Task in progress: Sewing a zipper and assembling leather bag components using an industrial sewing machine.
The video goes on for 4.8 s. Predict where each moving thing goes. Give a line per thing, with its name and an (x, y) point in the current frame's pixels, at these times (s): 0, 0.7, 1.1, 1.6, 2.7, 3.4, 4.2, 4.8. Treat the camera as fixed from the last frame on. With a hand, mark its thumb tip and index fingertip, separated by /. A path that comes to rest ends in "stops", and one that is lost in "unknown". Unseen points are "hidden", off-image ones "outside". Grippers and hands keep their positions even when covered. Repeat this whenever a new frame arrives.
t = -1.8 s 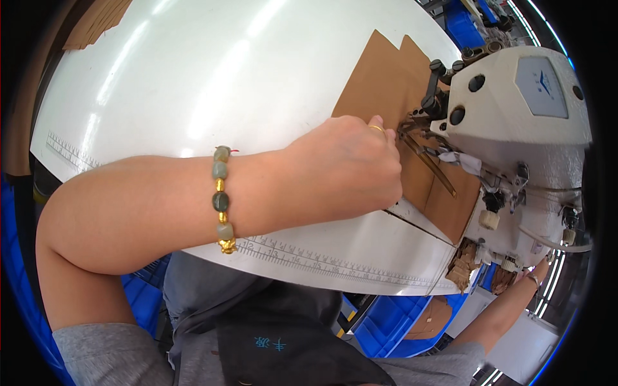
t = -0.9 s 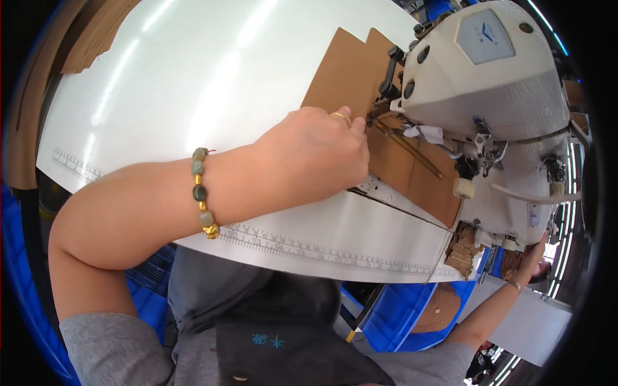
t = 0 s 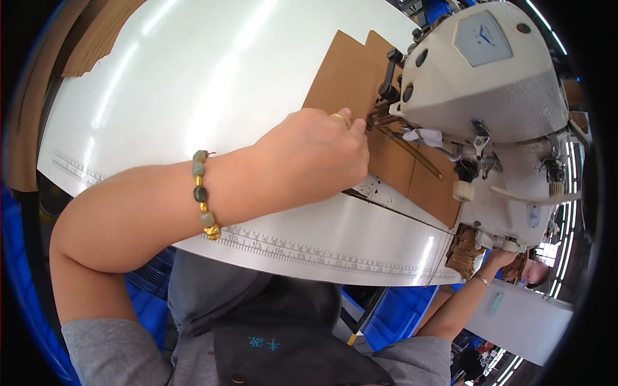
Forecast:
brown leather bag panel with gold zipper: (408, 150) (389, 207) (358, 207) (362, 208) (357, 215) (366, 204) (368, 192) (373, 202)
left hand: (332, 151)/(349, 131) (366, 233)/(374, 211) (316, 210)/(347, 175) (322, 180)/(346, 141) (324, 195)/(350, 146) (328, 200)/(351, 141) (326, 198)/(354, 140) (324, 164)/(354, 139)
right hand: (521, 243)/(520, 234) (514, 241)/(515, 233) (513, 239)/(512, 230) (468, 233)/(474, 219) (346, 183)/(361, 152) (342, 208)/(369, 154) (343, 203)/(369, 149) (308, 289)/(310, 259)

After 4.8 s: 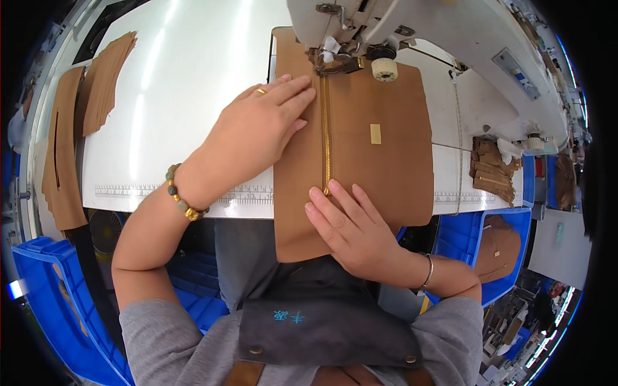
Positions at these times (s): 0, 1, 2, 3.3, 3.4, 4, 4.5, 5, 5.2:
brown leather bag panel with gold zipper: (352, 135) (350, 133) (364, 125) (348, 138) (348, 137) (347, 120) (348, 119) (349, 117) (347, 107)
left hand: (295, 119)/(311, 88) (299, 218)/(307, 203) (326, 222)/(320, 210) (276, 233)/(290, 215) (254, 219)/(271, 204) (303, 200)/(307, 141) (308, 205)/(311, 135) (311, 204)/(314, 135) (309, 192)/(315, 123)
right hand: (327, 241)/(312, 206) (385, 238)/(344, 214) (415, 178)/(413, 154) (321, 240)/(316, 199) (320, 241)/(314, 200) (334, 205)/(336, 155) (330, 202)/(332, 144) (334, 200)/(334, 142) (331, 189)/(335, 131)

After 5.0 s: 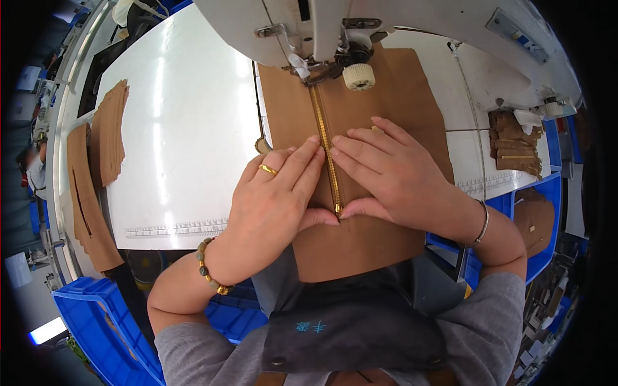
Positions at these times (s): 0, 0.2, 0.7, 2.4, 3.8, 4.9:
brown leather bag panel with gold zipper: (350, 123) (345, 112) (333, 126) (331, 121) (347, 81) (339, 91)
left hand: (327, 219)/(316, 150) (323, 206)/(315, 137) (318, 160)/(306, 95) (314, 147)/(309, 99) (286, 138)/(287, 126) (298, 145)/(294, 144)
right hand: (350, 210)/(338, 153) (345, 199)/(337, 141) (333, 154)/(325, 101) (335, 145)/(327, 110) (369, 122)/(373, 119) (357, 128)/(352, 120)

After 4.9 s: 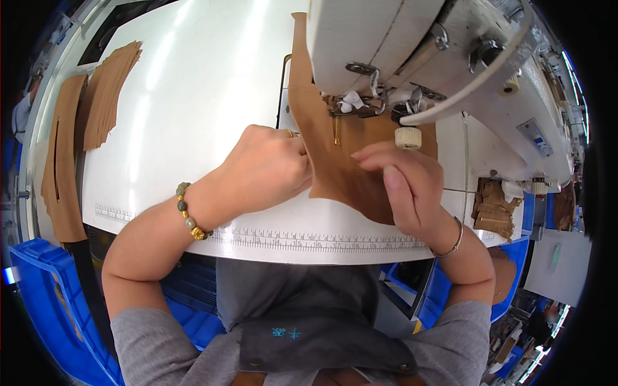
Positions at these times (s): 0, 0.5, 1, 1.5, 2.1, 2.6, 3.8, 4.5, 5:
brown leather bag panel with gold zipper: (362, 130) (359, 130) (350, 130) (333, 159) (329, 156) (346, 139) (332, 145) (332, 141) (356, 130)
left hand: (304, 169)/(300, 167) (276, 152)/(265, 151) (312, 208)/(322, 152) (315, 190)/(324, 134) (317, 187)/(323, 129) (316, 193)/(326, 136) (323, 174)/(325, 120) (320, 172)/(320, 119) (329, 167)/(326, 120)
right hand: (371, 170)/(369, 163) (335, 182)/(335, 159) (338, 187)/(340, 158) (333, 178)/(337, 144) (333, 176)/(336, 138) (346, 161)/(349, 137) (337, 166)/(342, 130) (337, 163)/(339, 125) unknown

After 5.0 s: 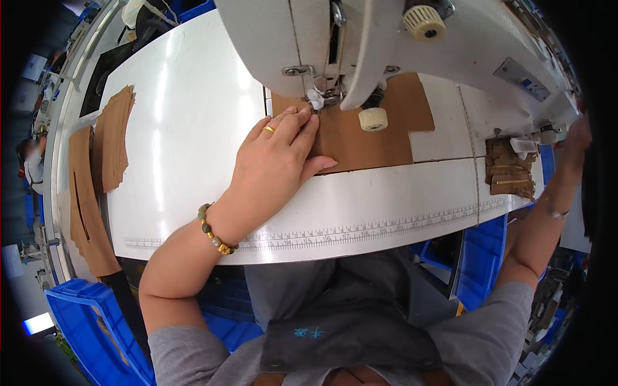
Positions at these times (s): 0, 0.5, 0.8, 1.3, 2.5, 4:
brown leather bag panel with gold zipper: (346, 121) (350, 121) (348, 121) (346, 121) (402, 115) (340, 155)
left hand: (328, 162)/(315, 119) (330, 163)/(316, 117) (330, 162)/(317, 118) (328, 162)/(316, 118) (350, 234)/(352, 214) (324, 189)/(307, 130)

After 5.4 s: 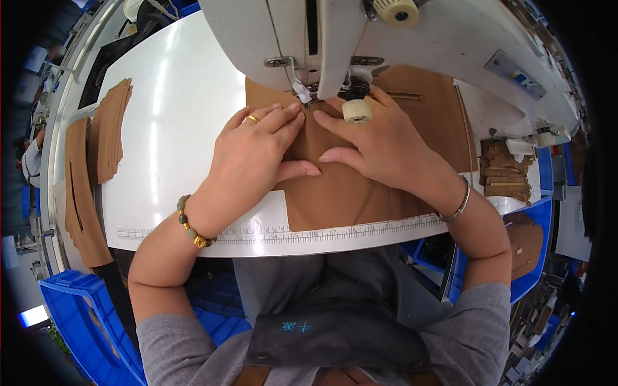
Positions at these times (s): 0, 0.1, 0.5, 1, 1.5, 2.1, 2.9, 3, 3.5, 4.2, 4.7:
brown leather bag panel with gold zipper: (328, 142) (348, 164) (371, 131) (370, 129) (351, 131) (377, 123) (377, 121) (379, 121) (344, 192) (332, 206) (346, 211)
left hand: (312, 173)/(296, 116) (311, 172)/(296, 115) (311, 171)/(296, 114) (312, 175)/(297, 116) (312, 171)/(298, 113) (302, 162)/(311, 128) (300, 192)/(316, 155) (303, 192)/(318, 154) (273, 259)/(283, 235) (265, 255)/(277, 241) (293, 303)/(280, 249)
right hand: (327, 152)/(326, 116) (333, 139)/(336, 109) (376, 67)/(377, 70) (361, 113)/(381, 109) (351, 138)/(391, 133) (249, 216)/(287, 95) (191, 246)/(199, 199) (210, 214)/(215, 192) (284, 287)/(284, 238) (395, 237)/(395, 224) (401, 279)/(403, 283)

